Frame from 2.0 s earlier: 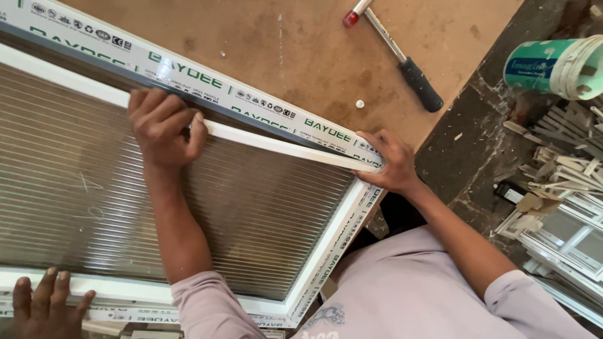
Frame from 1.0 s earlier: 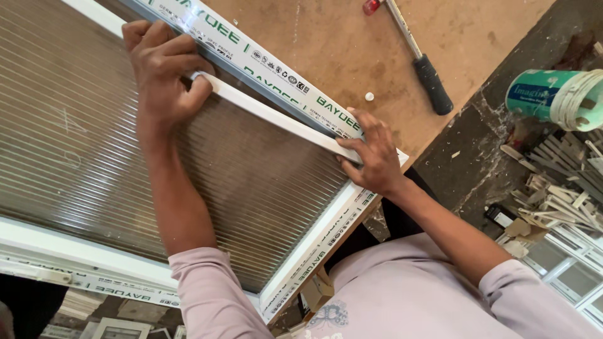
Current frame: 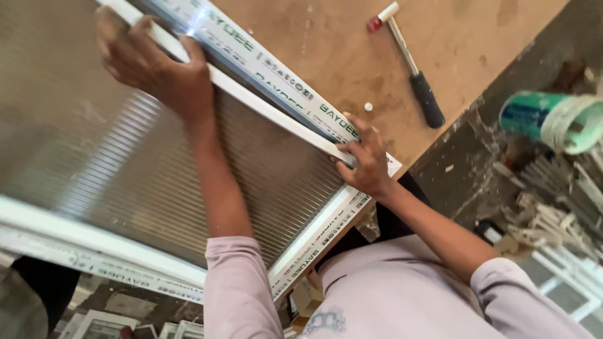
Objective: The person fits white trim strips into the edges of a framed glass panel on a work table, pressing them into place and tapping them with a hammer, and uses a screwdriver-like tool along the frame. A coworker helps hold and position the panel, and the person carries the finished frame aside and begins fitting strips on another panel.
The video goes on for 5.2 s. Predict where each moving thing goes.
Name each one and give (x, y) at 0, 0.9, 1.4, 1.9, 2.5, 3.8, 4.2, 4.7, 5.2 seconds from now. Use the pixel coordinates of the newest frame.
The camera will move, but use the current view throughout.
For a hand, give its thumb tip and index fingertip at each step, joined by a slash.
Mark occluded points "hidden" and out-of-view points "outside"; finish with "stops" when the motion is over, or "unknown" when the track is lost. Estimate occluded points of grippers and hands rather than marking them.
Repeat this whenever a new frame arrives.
white trim strip: (165, 40) (239, 96) (282, 131) (283, 111) (236, 71) outside stops
red-tipped hammer with black grip: (412, 66) (412, 66) (412, 66) (412, 66) (405, 65) outside outside outside outside
left hand: (191, 39)/(158, 34) (249, 80)/(184, 56) unknown
right hand: (337, 160)/(342, 149) (352, 158)/(343, 141) (354, 156)/(354, 121) (363, 131)/(357, 118) (395, 95)/(402, 61) outside outside outside outside

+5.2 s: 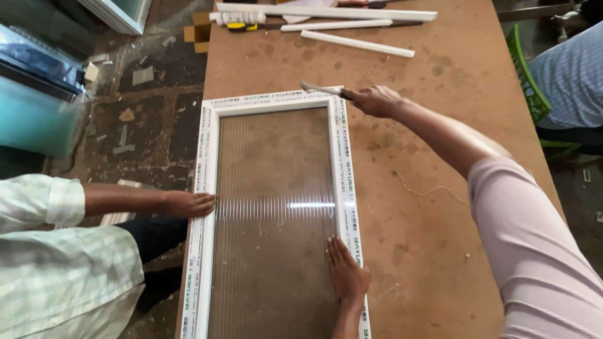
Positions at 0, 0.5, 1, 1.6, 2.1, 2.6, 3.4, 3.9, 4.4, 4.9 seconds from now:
red-tipped hammer with black grip: (339, 92) (351, 96) (347, 97) (353, 118) (342, 139) (329, 127) (344, 171) (398, 166) (351, 171) (339, 200)
right hand: (354, 104)/(343, 94) (358, 98)/(350, 96) (363, 102)/(355, 97) (360, 115)/(357, 115) (358, 140)/(351, 139) (356, 137)/(348, 129) (367, 182)/(354, 167) (407, 166)/(399, 159) (376, 173)/(363, 165) (378, 212)/(363, 193)

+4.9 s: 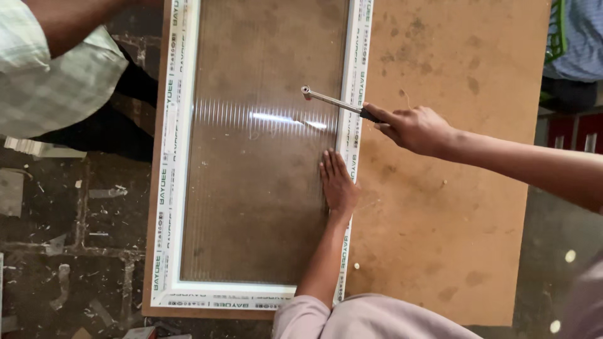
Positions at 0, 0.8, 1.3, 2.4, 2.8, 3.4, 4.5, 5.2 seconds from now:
red-tipped hammer with black grip: (356, 110) (361, 120) (349, 72) (379, 158) (386, 185) (374, 225) (340, 283) (362, 302)
left hand: (356, 177)/(336, 152) (347, 239)/(327, 214) (360, 143)/(334, 133) (337, 261)/(319, 249) (271, 272)/(252, 264) (266, 271)/(251, 256) stops
right hand: (387, 131)/(374, 108) (389, 143)/(384, 122) (377, 92)/(378, 79) (399, 168)/(399, 156) (400, 192)/(397, 179) (396, 241)/(392, 223) (367, 304)/(359, 280) (379, 313)/(373, 295)

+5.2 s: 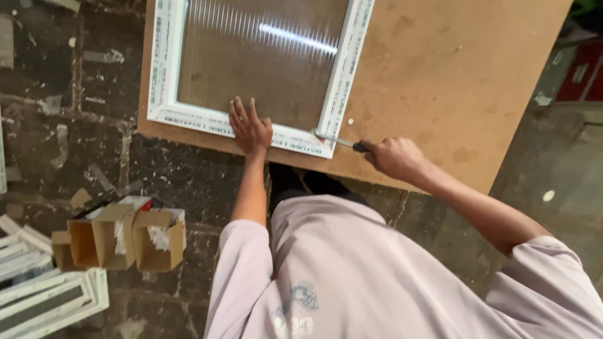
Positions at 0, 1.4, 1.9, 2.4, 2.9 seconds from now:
red-tipped hammer with black grip: (351, 145) outside (321, 145) (344, 175) (354, 196)
left hand: (261, 119)/(249, 99) (277, 106)/(268, 82) (226, 205)/(222, 198) (280, 158)/(276, 155) (363, 116)/(358, 109)
right hand: (366, 154)/(363, 141) outside (314, 155)/(319, 170) (339, 190)/(339, 196) (342, 207)/(340, 214)

